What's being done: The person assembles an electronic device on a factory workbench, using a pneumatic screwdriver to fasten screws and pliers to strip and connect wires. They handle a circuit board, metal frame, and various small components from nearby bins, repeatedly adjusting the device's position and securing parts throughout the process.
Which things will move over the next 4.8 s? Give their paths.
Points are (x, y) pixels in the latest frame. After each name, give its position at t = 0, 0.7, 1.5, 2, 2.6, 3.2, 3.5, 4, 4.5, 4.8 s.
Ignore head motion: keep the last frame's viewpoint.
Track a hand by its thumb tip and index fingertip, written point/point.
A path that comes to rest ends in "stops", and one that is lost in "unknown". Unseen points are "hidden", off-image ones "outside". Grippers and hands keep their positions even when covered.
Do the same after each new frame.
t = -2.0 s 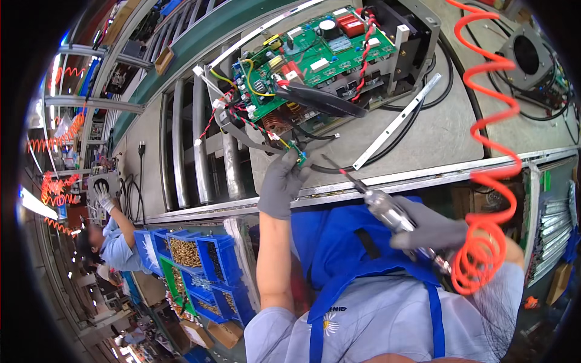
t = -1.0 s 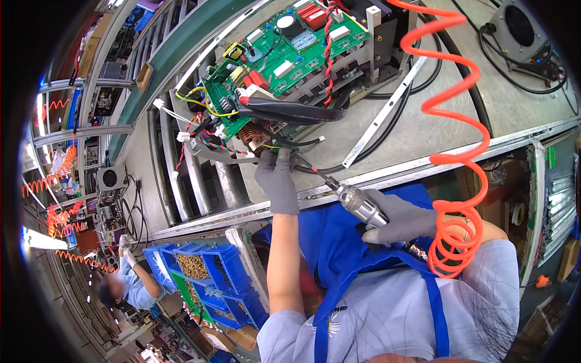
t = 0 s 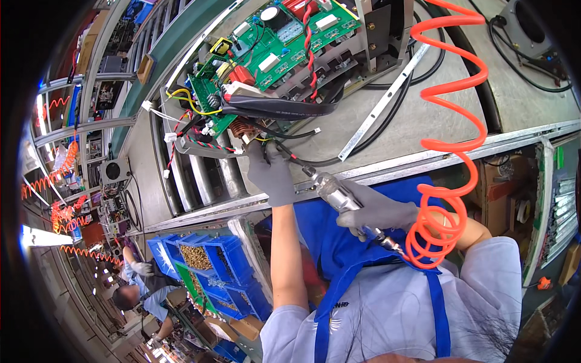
silver pneumatic screwdriver: (343, 201) (333, 197) (323, 203) (335, 199) (347, 196) stops
left hand: (270, 143)/(264, 142) (272, 137)/(265, 136) (276, 140)/(236, 127) (301, 128)/(259, 103) (305, 117)/(268, 101) (304, 119)/(263, 104) (303, 122)/(266, 105) (302, 123)/(265, 110) (301, 123)/(270, 111) (298, 124)/(266, 114)
right hand: (343, 225)/(329, 195) (329, 220)/(325, 172) (331, 216)/(327, 168) (338, 218)/(347, 165) (343, 221)/(350, 170) (337, 216)/(347, 169) (336, 216)/(347, 168) (337, 218)/(345, 170) (337, 219)/(346, 169) (338, 217)/(347, 165)

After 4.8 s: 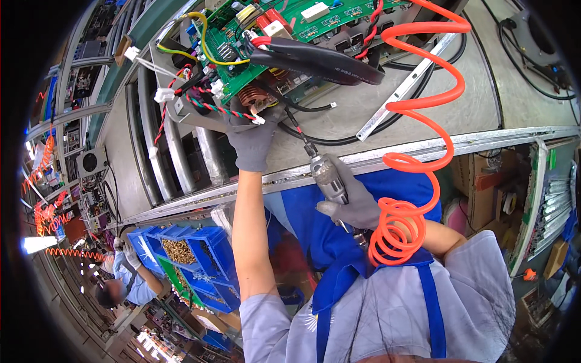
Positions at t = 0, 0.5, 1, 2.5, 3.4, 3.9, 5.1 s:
silver pneumatic screwdriver: (330, 183) (420, 190) (541, 125) (559, 126) stops
long silver metal rail: (408, 85) (408, 85) (408, 85) (223, 87) (305, 9) (273, 26) outside
electronic device chassis with green circuit board: (292, 41) (292, 41) (292, 41) (232, 30) (235, 37) (79, 95) (79, 95)
left hand: (280, 109)/(245, 97) (273, 107)/(235, 85) (269, 140)/(220, 138) (179, 108)/(113, 65) (174, 36)/(175, 34) (119, 103)/(77, 75) (156, 74)/(155, 58)
right hand: (321, 207)/(331, 152) (413, 211)/(411, 151) (526, 115)/(524, 111) (227, 96)/(237, 65) (307, 18)/outside (253, 43)/(259, 21) outside

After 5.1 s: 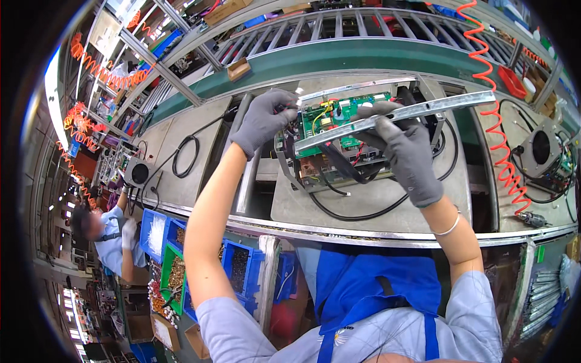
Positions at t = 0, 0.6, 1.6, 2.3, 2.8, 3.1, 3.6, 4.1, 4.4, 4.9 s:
long silver metal rail: (395, 115) (363, 126) (366, 123) (354, 125) (329, 127) (323, 127) (342, 130) (376, 129) (381, 127) (355, 129)
left hand: (294, 118)/(296, 108) (319, 161)/(303, 150) (326, 139)/(320, 125) (313, 139)/(308, 128) (297, 153)/(251, 125) (290, 156)/(241, 132) (315, 158)/(278, 128) (337, 158)/(295, 124) (343, 156)/(299, 121) (275, 230)/(245, 216)
right hand: (380, 117)/(371, 107) (352, 128)/(344, 126) (345, 125)/(345, 134) (329, 153)/(331, 154) (321, 141)/(321, 123) (321, 139)/(322, 123) (348, 141)/(346, 124) (368, 141)/(363, 118) (362, 201)/(360, 176) (389, 247)/(385, 235)

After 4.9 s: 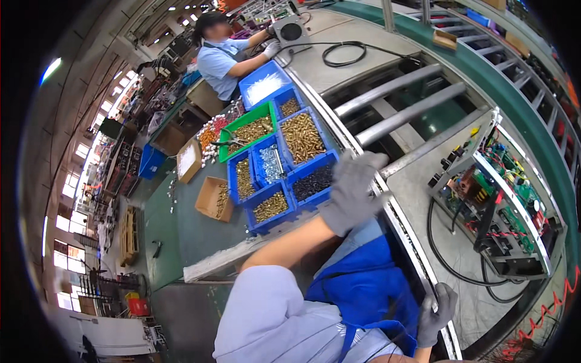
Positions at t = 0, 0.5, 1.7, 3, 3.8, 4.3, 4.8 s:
long silver metal rail: (519, 207) (519, 207) (519, 207) (507, 206) (507, 203) (512, 207) (512, 207)
left hand: (391, 192)/(382, 155) (298, 137)/(306, 134) (405, 245)/(406, 236) (524, 246)/(537, 236) (538, 245)/(550, 236) (477, 254)/(488, 238) (441, 275)/(460, 262)
right hand: (430, 295)/(439, 285) (424, 282)/(432, 272) (398, 257)/(405, 254) (532, 260)/(528, 257) (533, 256)/(547, 255) (477, 268)/(490, 252) (437, 279)/(441, 265)

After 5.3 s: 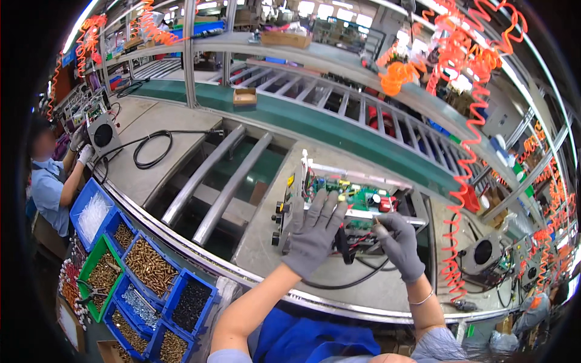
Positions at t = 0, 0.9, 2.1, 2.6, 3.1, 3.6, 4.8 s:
long silver metal rail: (365, 215) (365, 213) (371, 217) (372, 217) (372, 213) (372, 215) (386, 220)
brass standoff: (376, 221) (341, 220) hidden (346, 225) (346, 218) hidden hidden
left hand: (334, 230)/(342, 201) (322, 216)/(339, 201) (332, 218)/(344, 210) (332, 221)/(348, 210) (332, 216)/(344, 208) (336, 220)/(347, 210) (334, 221)/(344, 209)
right hand: (377, 228)/(376, 219) (342, 229)/(345, 222) (347, 222)/(341, 225) (349, 230)/(346, 232) (343, 226)/(346, 224) (351, 221)/(344, 232) (373, 265)/(378, 257)

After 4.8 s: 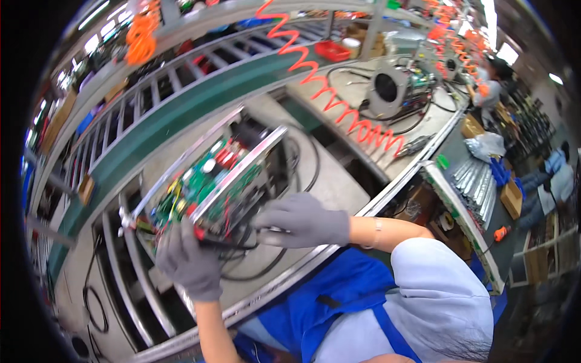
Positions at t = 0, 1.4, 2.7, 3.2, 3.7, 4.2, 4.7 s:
silver pneumatic screwdriver: (414, 146) (352, 191) (371, 189) (386, 160) (418, 60) (340, 59) (377, 82)
long silver metal rail: (231, 179) (202, 200) (202, 200) (202, 200) (208, 196) (205, 207) (196, 201)
small black screw: hidden hidden (277, 251) (265, 243) (285, 95) (242, 138) (222, 116)
left hand: (192, 236)/(182, 221) outside (260, 249)/(277, 250) (250, 246)/(267, 246) (270, 156)/(256, 158) (273, 150)/(263, 136) (124, 163)/(129, 160)
right hand: (267, 228)/(263, 216) (342, 175)/(347, 160) (380, 191)/(362, 150) (386, 185)/(376, 149) (385, 86)/(379, 43) (342, 60)/(315, 31) (412, 101)/(409, 31)

